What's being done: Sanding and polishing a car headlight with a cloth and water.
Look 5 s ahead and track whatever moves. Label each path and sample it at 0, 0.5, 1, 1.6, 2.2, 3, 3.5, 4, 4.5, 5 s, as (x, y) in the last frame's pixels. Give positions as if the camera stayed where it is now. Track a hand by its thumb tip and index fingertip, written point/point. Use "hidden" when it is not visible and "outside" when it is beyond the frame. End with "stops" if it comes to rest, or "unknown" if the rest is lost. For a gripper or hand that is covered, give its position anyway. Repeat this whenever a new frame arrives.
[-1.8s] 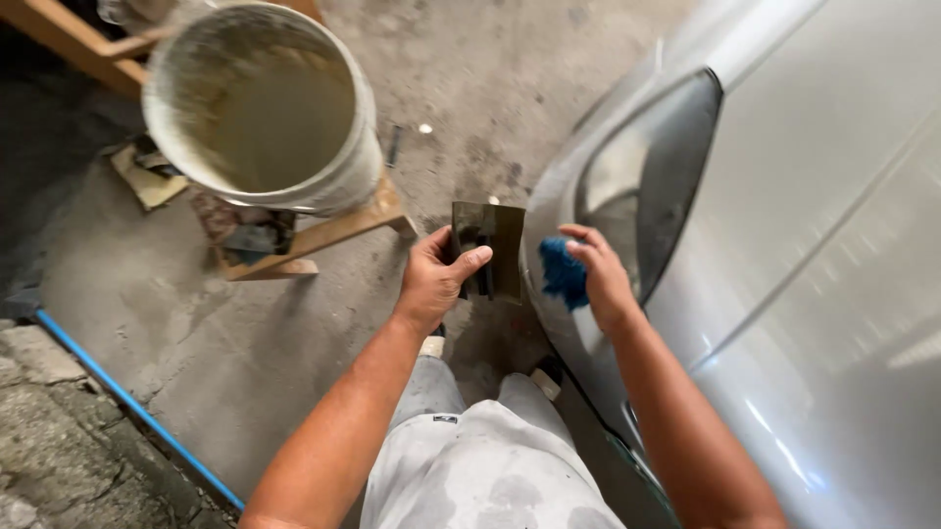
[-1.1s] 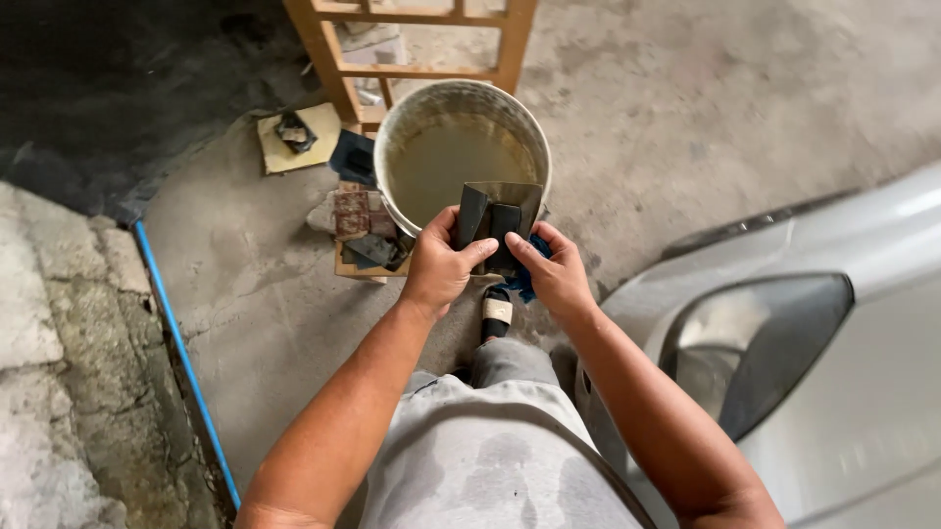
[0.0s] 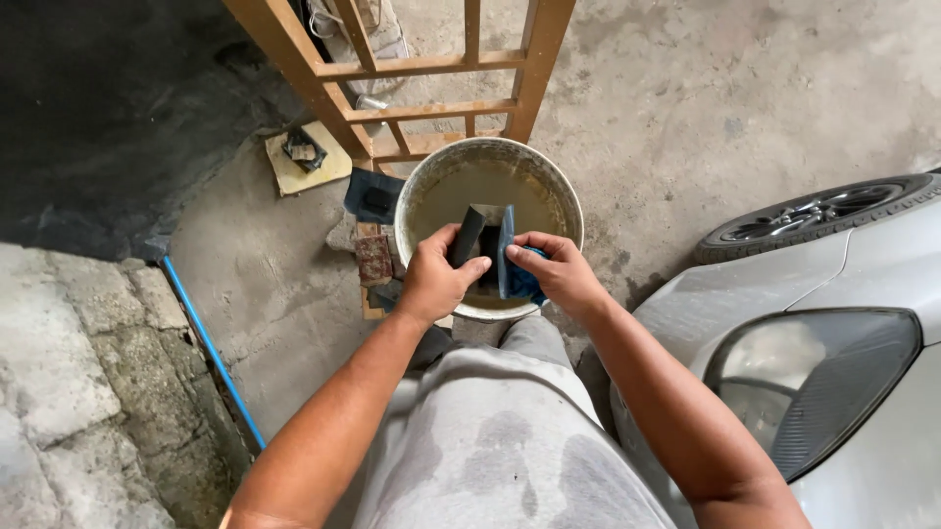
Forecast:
dark sandpaper with sanding block: (487, 250) (493, 247) (506, 256) (505, 257) (510, 249) (498, 240) (501, 243) (506, 236) (499, 242) (499, 231)
left hand: (486, 263)/(480, 239) (491, 270)/(488, 241) (497, 257)/(498, 232) (493, 259)/(501, 232) (500, 261)/(502, 239) (480, 243)/(502, 225) (495, 246)/(499, 234) (504, 242)/(499, 242) (497, 259)/(494, 252) (485, 259)/(490, 235)
right hand: (514, 252)/(505, 249) (512, 250)/(506, 251) (520, 252)/(512, 252) (519, 253)/(516, 249) (515, 249)/(519, 249) (514, 239)/(511, 240) (509, 244)/(518, 242) (515, 220)/(511, 231) (510, 230)/(506, 236) (506, 224)/(500, 237)

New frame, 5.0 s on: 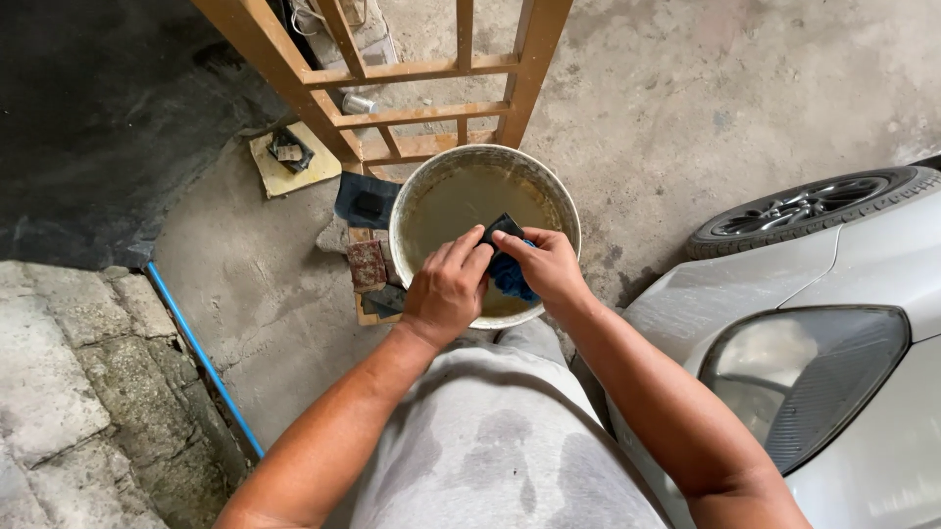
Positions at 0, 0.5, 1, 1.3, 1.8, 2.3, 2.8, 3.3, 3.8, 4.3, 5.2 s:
dark sandpaper with sanding block: (494, 241) (426, 256) (400, 276) (456, 284) (566, 329) (685, 395) (671, 403) (680, 408) (785, 384) (828, 391) (866, 339)
blue cloth: (512, 273) (502, 214) (468, 264) (468, 246) (598, 317) (891, 381) (684, 420) (854, 329) (896, 402) (901, 402) (904, 406)
left hand: (481, 271)/(485, 247) (431, 275)/(425, 254) (401, 288)/(398, 269) (455, 271)/(461, 252) (571, 320)/(577, 308) (687, 398)/(688, 382) (672, 412)/(669, 394) (682, 417)/(682, 397) (779, 401)/(794, 377) (825, 406)/(848, 389) (846, 358)/(869, 342)
right hand: (501, 233)/(495, 245) (483, 227)/(495, 207) (467, 260)/(466, 243) (448, 242)/(465, 229) (615, 293)/(608, 295) (846, 382)/(880, 370) (681, 448)/(684, 425) (810, 353)/(810, 330) (870, 425)/(888, 412) (865, 419)/(893, 413) (869, 422)/(895, 417)

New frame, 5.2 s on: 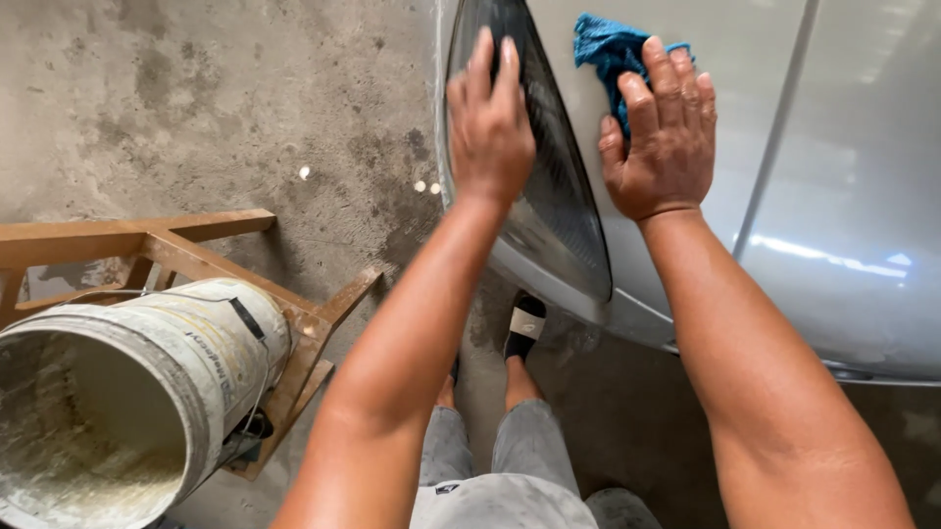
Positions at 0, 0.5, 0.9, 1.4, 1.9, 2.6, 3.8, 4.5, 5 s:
dark sandpaper with sanding block: (500, 44) (499, 36) (516, 56) (505, 63) (505, 49) (504, 135) (529, 162) (510, 60) (506, 94)
left hand: (513, 87)/(506, 43) (513, 93)/(504, 50) (500, 101)/(505, 48) (471, 103)/(506, 53) (483, 102)/(518, 45) (505, 174)/(509, 117) (523, 192)/(545, 145) (488, 104)/(516, 48) (499, 125)/(504, 68)

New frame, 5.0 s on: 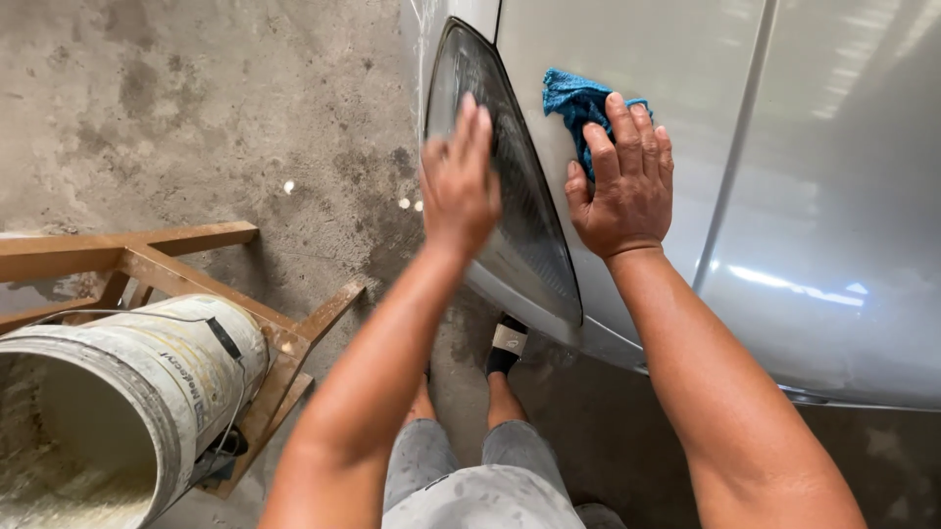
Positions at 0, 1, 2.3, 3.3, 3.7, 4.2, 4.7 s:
dark sandpaper with sanding block: (482, 132) (463, 163) (494, 185) (489, 175) (527, 245) (540, 285) (422, 236)
left hand: (476, 160)/(480, 109) (465, 205)/(467, 153) (490, 218)/(516, 177) (487, 208)/(514, 168) (507, 269)/(547, 245) (531, 317)/(555, 291) (436, 268)/(434, 215)

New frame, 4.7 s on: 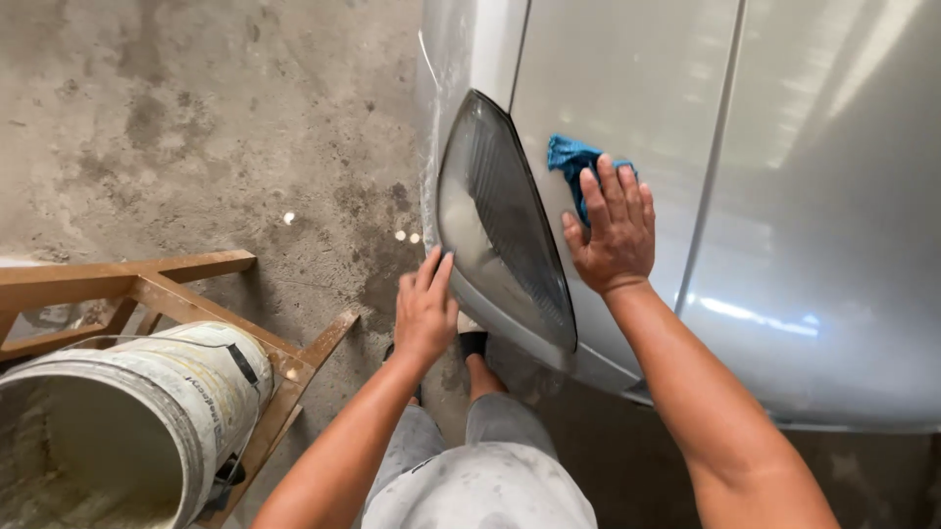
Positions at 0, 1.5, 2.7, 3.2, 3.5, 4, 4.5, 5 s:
dark sandpaper with sanding block: (438, 267) (471, 130) (490, 195) (466, 214) (467, 149) (457, 186) (447, 197) (442, 204)
blue cloth: (582, 168) (596, 107) (591, 119) stops
left hand: (449, 296)/(450, 249) (479, 164)/(471, 121) (487, 227)/(496, 184) (472, 243)/(473, 202) (473, 179)/(470, 133) (463, 206)/(457, 164) (452, 215)/(448, 179) (446, 215)/(443, 184)
right hand: (569, 216)/(586, 172) (557, 168)/(567, 132) (553, 175)/(559, 138) stops

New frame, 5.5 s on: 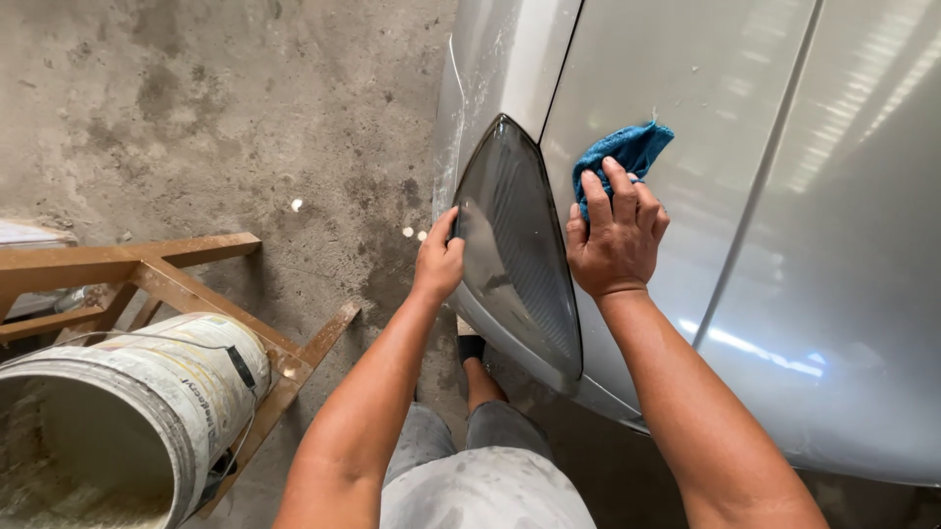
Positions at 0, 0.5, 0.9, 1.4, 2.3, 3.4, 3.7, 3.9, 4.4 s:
dark sandpaper with sanding block: (453, 228) (453, 245) (476, 236) (485, 237) (371, 375) outside outside outside outside
blue cloth: (620, 157) (622, 160) (620, 163) (616, 159) (493, 101) (264, 411) (99, 449) (99, 449) (179, 381)
left hand: (456, 236)/(454, 206) (459, 247)/(456, 217) (488, 258)/(484, 212) (494, 268)/(498, 224) (384, 395)/(384, 350) outside outside outside outside
right hand: (576, 210)/(585, 176) (577, 212)/(586, 176) (577, 211)/(587, 175) (575, 213)/(585, 177) (459, 188)/(458, 147) (165, 506)/(153, 486) (71, 499)/(45, 471) (102, 501)/(92, 467) (223, 411)/(190, 399)

